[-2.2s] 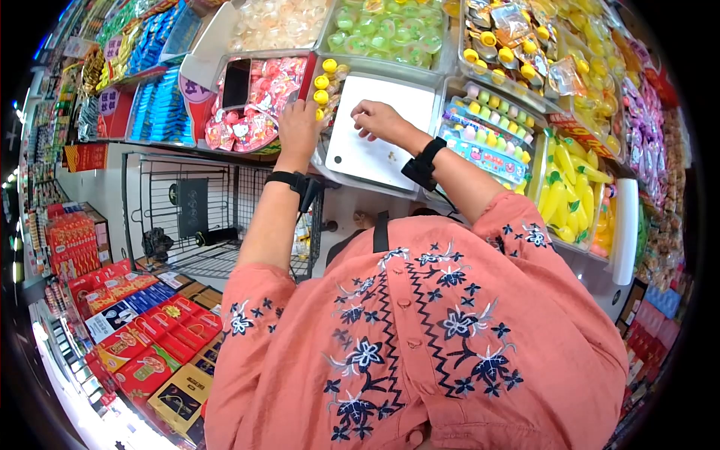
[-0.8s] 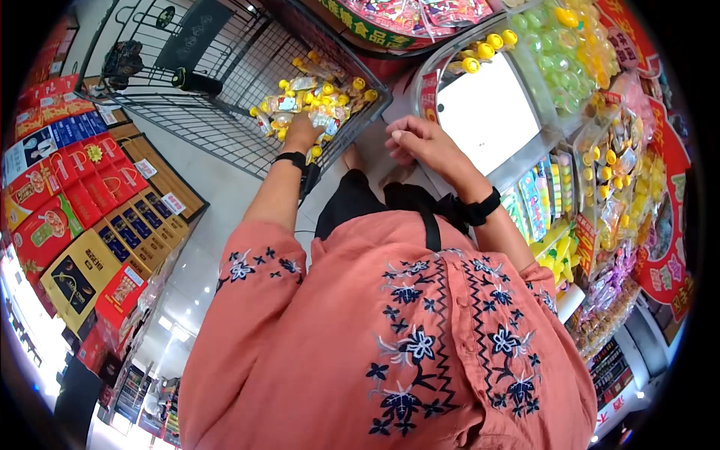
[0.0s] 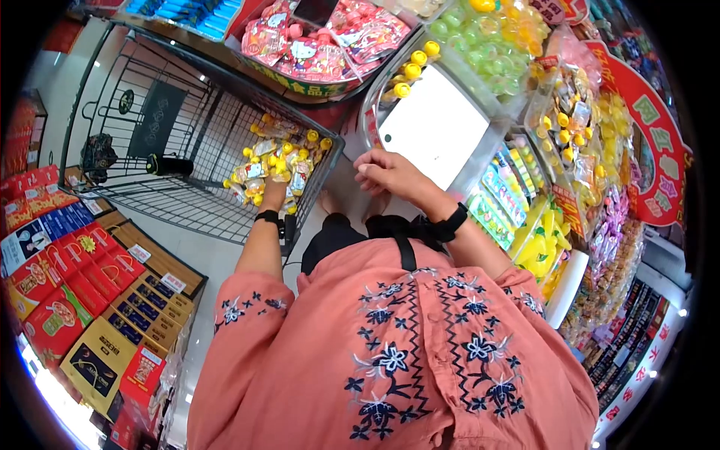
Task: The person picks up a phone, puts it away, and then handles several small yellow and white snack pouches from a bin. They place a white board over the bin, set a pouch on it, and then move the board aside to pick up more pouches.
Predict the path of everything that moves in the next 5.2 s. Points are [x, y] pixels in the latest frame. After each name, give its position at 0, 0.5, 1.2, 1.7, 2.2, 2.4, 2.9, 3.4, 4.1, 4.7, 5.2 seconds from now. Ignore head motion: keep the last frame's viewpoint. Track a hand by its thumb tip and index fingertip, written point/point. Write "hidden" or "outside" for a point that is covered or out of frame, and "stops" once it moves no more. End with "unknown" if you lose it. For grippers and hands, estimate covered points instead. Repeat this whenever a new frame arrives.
yellow Hello Kitty spout pouch: [277, 172] [320, 153] [423, 149] [415, 139] [409, 120] [412, 114] [416, 103] [400, 102] [399, 110] [406, 123] [399, 111]
left hand: [286, 175]/[286, 170] [308, 158]/[323, 151] [448, 179]/[438, 164] [446, 190]/[427, 160] [422, 184]/[407, 151] [415, 173]/[404, 141] [401, 120]/[399, 111] [370, 121]/[362, 112] [359, 126]/[352, 121] [364, 131]/[359, 128] [357, 134]/[352, 131]
right hand: [363, 167]/[357, 168] [374, 126]/[359, 122] [507, 119]/[475, 132] [488, 126]/[457, 121] [486, 106]/[452, 96] [491, 104]/[456, 92] [457, 100]/[458, 77] [406, 108]/[407, 87] [412, 118]/[412, 99] [431, 139]/[424, 121] [423, 122]/[414, 107]

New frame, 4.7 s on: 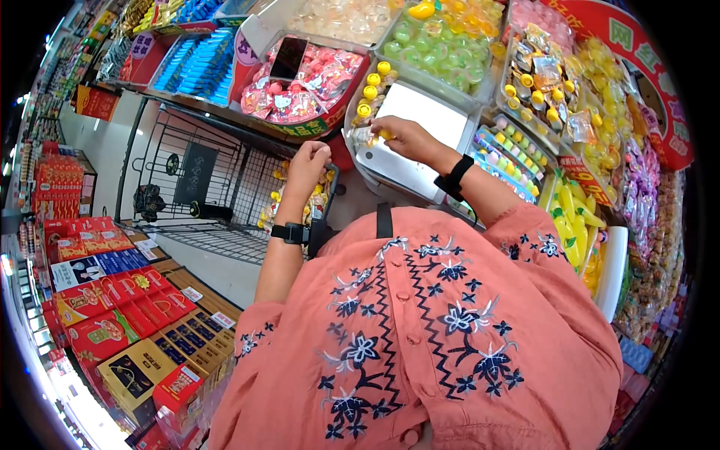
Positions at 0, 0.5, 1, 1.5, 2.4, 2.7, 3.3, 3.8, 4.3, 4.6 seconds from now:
yellow Hello Kitty spout pouch: [372, 136] [367, 129] [362, 127] [364, 129] [373, 119] [373, 122] [383, 98] stops
left hand: [327, 148]/[327, 148] [322, 152]/[323, 152] [328, 152]/[328, 152] [365, 135]/[349, 123] [364, 127]/[358, 111] [369, 129]/[358, 111] [372, 107]/[362, 90] [385, 69]/[378, 57] stops
right hand: [387, 140]/[373, 126] [380, 129]/[366, 118] [364, 126]/[356, 113] [390, 121]/[385, 116] [392, 133]/[390, 130] [396, 121]/[394, 119] [393, 78]/[391, 73] [405, 85]/[404, 82] [401, 94]/[392, 87] [398, 93]/[390, 82]

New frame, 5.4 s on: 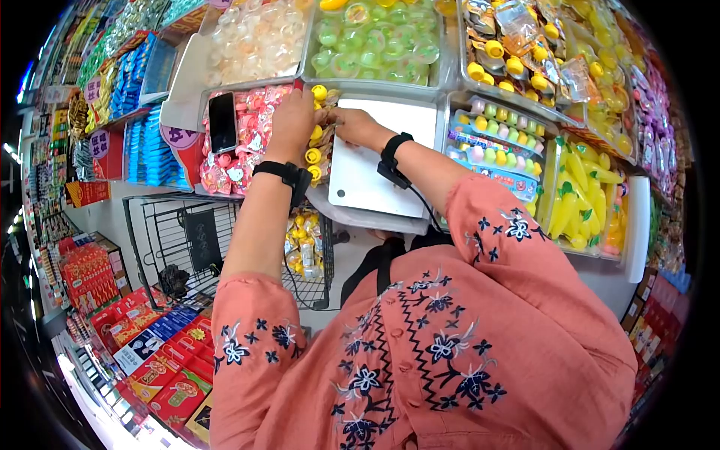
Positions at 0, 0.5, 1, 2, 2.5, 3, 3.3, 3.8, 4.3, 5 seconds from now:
left hand: [322, 111]/[310, 91] [317, 133]/[302, 125] [319, 153]/[301, 146] [316, 162]/[302, 148] [320, 174]/[309, 163] [315, 173]/[303, 165] [316, 173]/[305, 163] [269, 222]/[259, 216] [292, 261]/[292, 261] [324, 238]/[316, 237]
right hand: [339, 129]/[328, 120] [332, 124]/[327, 124] [337, 128]/[333, 125] [336, 142]/[331, 139] [331, 159]/[326, 155] [325, 163]/[326, 156] [325, 162]/[324, 154] [338, 181]/[337, 175] [309, 226]/[306, 223] [317, 246]/[319, 244]

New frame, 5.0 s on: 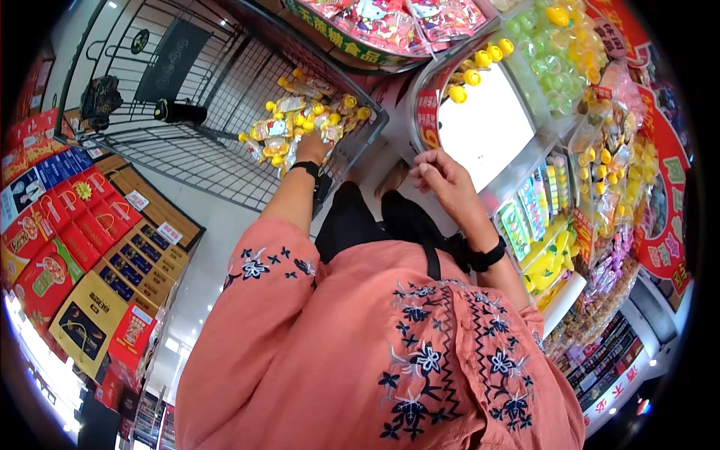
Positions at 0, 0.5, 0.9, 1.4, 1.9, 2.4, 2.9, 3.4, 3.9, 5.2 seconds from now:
yellow Hello Kitty spout pouch: [324, 137] [323, 131] [398, 145] [527, 204] [544, 190] [545, 193] [545, 203] [551, 191] [554, 179] [551, 178]
left hand: [332, 145]/[318, 138] [328, 141]/[313, 135] [390, 151]/[393, 128] [533, 216]/[526, 192] [555, 191]/[541, 178] [552, 181]/[543, 168] [553, 189]/[542, 179] [544, 198]/[533, 191] [541, 179]/[530, 171] [548, 169]/[553, 156]
right hand: [425, 166]/[417, 163] [428, 168]/[420, 164] [499, 146]/[467, 125] [569, 167]/[548, 152] [583, 165]/[566, 144] [576, 184]/[559, 171] [573, 192]/[556, 187] [578, 179]/[563, 174] [572, 185]/[558, 188] [571, 191]/[556, 182]

